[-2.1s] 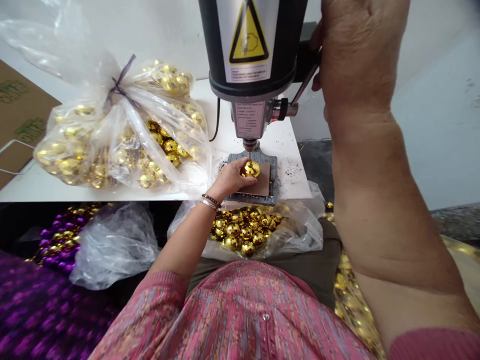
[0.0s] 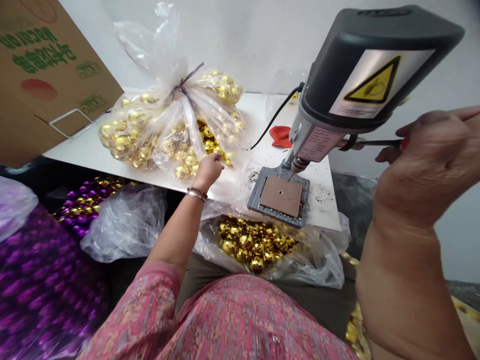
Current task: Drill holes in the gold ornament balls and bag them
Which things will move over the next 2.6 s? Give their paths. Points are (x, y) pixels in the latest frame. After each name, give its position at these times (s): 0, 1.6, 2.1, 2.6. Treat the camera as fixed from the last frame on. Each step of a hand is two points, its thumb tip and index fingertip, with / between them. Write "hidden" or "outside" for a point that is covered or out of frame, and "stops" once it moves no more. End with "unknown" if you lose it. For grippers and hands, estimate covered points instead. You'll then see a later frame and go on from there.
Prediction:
drill press lever with red knob: (381, 143) hidden hidden (390, 131)
gold ornament ball: hidden (273, 184) (281, 185) (283, 186)
left hand: (219, 164)/(226, 160) (275, 193)/(273, 177) (278, 194)/(284, 179) (284, 197)/(286, 183)

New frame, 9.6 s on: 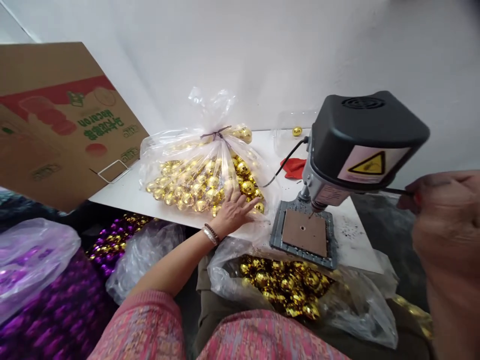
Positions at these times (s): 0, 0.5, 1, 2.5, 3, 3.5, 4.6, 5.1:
drill press lever with red knob: hidden (393, 192) (395, 193) (394, 196) (395, 196) hidden (393, 167) (390, 170)
gold ornament ball: hidden hidden hidden hidden hidden hidden (279, 219) (298, 217)
left hand: (250, 218)/(258, 199) (232, 220)/(238, 216) (252, 212)/(249, 206) (275, 250)/(266, 228) unknown

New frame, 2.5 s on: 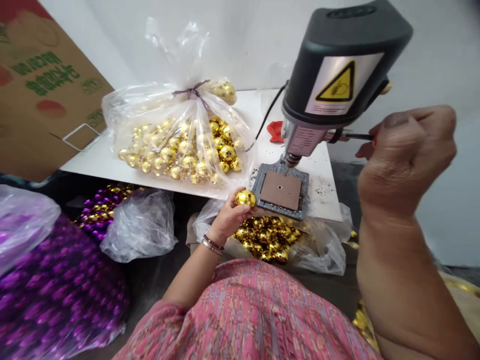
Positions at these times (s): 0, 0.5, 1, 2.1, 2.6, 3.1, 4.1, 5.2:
drill press lever with red knob: (360, 137) (361, 138) hidden (368, 111) (364, 113) (365, 112) (353, 144) (364, 133)
gold ornament ball: hidden hidden hidden (256, 179) (275, 177) (281, 181) (282, 182) hidden
right hand: (407, 105)/(381, 132) (398, 114)/(385, 138) unknown

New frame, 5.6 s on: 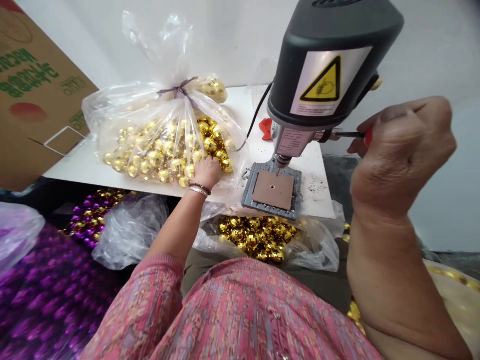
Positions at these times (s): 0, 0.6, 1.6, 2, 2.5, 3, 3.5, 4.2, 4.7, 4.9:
drill press lever with red knob: (350, 134) (349, 134) (350, 113) (351, 111) (353, 133) (343, 143) (340, 147) (351, 131) (348, 135) (348, 134)
gold ornament ball: hidden (225, 166) (266, 180) (273, 179) (274, 180) (275, 181) (276, 181) (268, 207) hidden hidden
left hand: (216, 168)/(218, 165) (226, 176)/(220, 162) (271, 187)/(265, 174) (275, 190)/(274, 170) (278, 191)/(277, 172) (278, 192)/(278, 177) (279, 192)/(279, 176) (270, 222)/(271, 203) (225, 173)/(230, 169) (229, 182)/(226, 173)
right hand: (402, 105)/(371, 132) (398, 111)/(359, 130) (428, 9)/(405, 57) (395, 24)/(398, 51) (383, 116)/(373, 133) (356, 155)/(341, 159) (341, 168)/(334, 169) (388, 95)/(372, 121) (385, 106)/(366, 129) (388, 111)/(367, 130)

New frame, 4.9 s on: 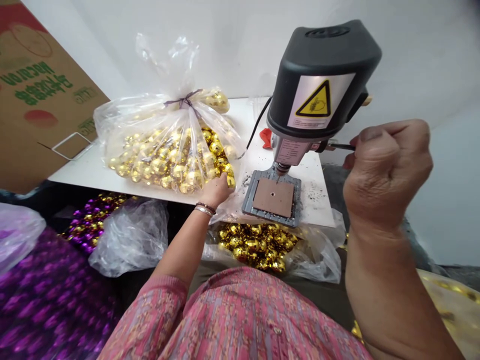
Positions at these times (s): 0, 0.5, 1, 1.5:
drill press lever with red knob: (342, 146) (344, 145) (347, 124) (347, 125)
gold ornament ball: hidden (239, 187) (261, 188) (271, 189)
left hand: (230, 189)/(227, 180) (239, 189)/(242, 181) (268, 193)/(264, 187) (274, 197)/(272, 181)
right hand: (376, 127)/(360, 143) (375, 119)/(360, 140) (386, 53)/(371, 89) (394, 49)/(381, 81)

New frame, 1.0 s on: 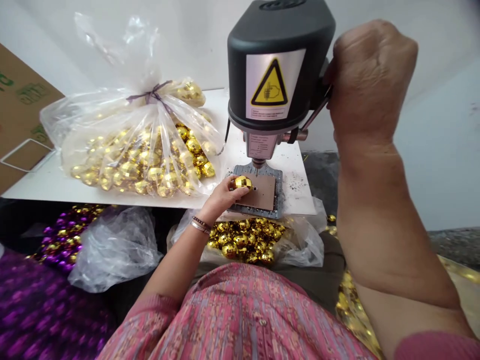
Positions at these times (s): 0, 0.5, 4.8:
gold ornament ball: (242, 184) (254, 184) hidden
left hand: (249, 188)/(246, 182) (256, 192)/(254, 176) (261, 194)/(258, 173)
right hand: (348, 30)/(336, 72) (354, 24)/(343, 62) (348, 28)/(338, 71)

